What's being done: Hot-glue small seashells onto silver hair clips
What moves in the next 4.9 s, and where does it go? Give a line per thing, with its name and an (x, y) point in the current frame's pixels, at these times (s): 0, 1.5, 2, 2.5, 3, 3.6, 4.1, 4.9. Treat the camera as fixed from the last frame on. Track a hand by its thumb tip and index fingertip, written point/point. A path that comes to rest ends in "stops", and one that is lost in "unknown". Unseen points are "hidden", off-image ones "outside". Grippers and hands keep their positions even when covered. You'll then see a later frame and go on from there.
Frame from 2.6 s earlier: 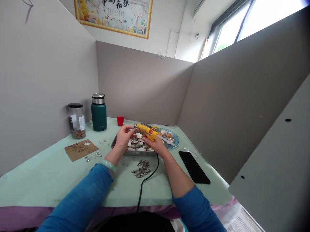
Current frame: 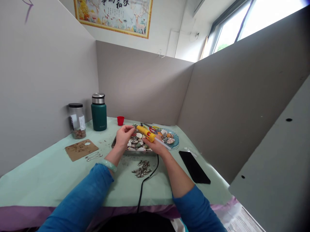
yellow hot glue gun: (147, 133) (147, 133) (147, 133) (147, 133) (144, 143) stops
silver hair clip with greenish seashell: (135, 126) (134, 126) (134, 126) (134, 125) (138, 127) (144, 132) stops
left hand: (137, 128)/(133, 128) (137, 127)/(133, 128) (136, 127)/(133, 128) (136, 127)/(132, 127) (139, 129)/(136, 128) (145, 134)/(141, 133) stops
right hand: (143, 139)/(146, 141) (143, 139)/(146, 141) (143, 139)/(145, 140) (144, 138)/(146, 139) (144, 139)/(147, 137) (146, 135)/(145, 135) stops

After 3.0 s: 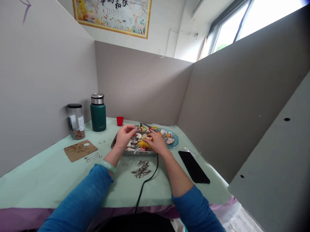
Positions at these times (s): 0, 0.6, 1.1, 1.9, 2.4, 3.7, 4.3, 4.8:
silver hair clip with greenish seashell: (137, 128) (144, 132) stops
left hand: (138, 129)/(135, 128) (144, 134)/(141, 133) (144, 135)/(141, 132) (145, 135)/(141, 132) (144, 134)/(140, 131) (144, 134)/(143, 129) stops
right hand: (144, 140)/(147, 138) (146, 135)/(145, 135) (148, 134)/(146, 136) (148, 134)/(147, 135) stops

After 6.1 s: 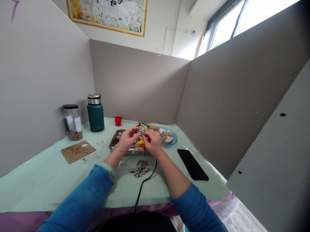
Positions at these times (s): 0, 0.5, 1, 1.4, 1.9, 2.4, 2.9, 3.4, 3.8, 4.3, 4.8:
left hand: (142, 133)/(141, 130) (142, 134)/(141, 130) (142, 134)/(140, 130) (142, 134)/(140, 130) (142, 134)/(141, 130) (142, 134)/(140, 130) (142, 134)/(140, 130) (142, 134)/(141, 130) (144, 134)/(142, 129) (145, 136)/(144, 134) (146, 139)/(145, 135)

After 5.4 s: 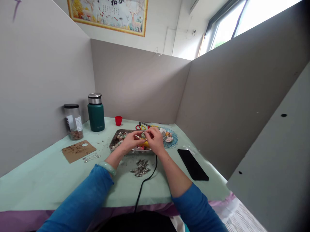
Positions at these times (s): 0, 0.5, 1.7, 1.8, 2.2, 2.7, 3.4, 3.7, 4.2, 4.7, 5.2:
left hand: (146, 141)/(145, 135) (145, 139)/(144, 133) (144, 139)/(143, 133) (144, 139)/(143, 133) (143, 140)/(144, 134) (144, 139)/(144, 134) (145, 140)/(145, 133) (145, 139)/(145, 133) (143, 134)/(142, 134) (144, 138)/(144, 133) (144, 138)/(144, 132)

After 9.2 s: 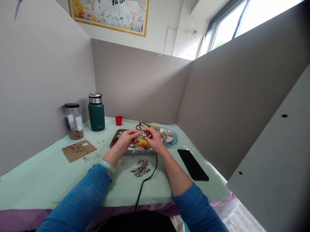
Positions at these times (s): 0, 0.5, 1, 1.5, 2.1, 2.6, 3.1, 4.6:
left hand: (141, 133)/(141, 134) (141, 133)/(140, 131) (138, 133)/(139, 132) (136, 133)/(138, 132) (135, 135)/(137, 135) (137, 137)/(139, 137) (137, 135)/(137, 133) (141, 135)/(139, 134)

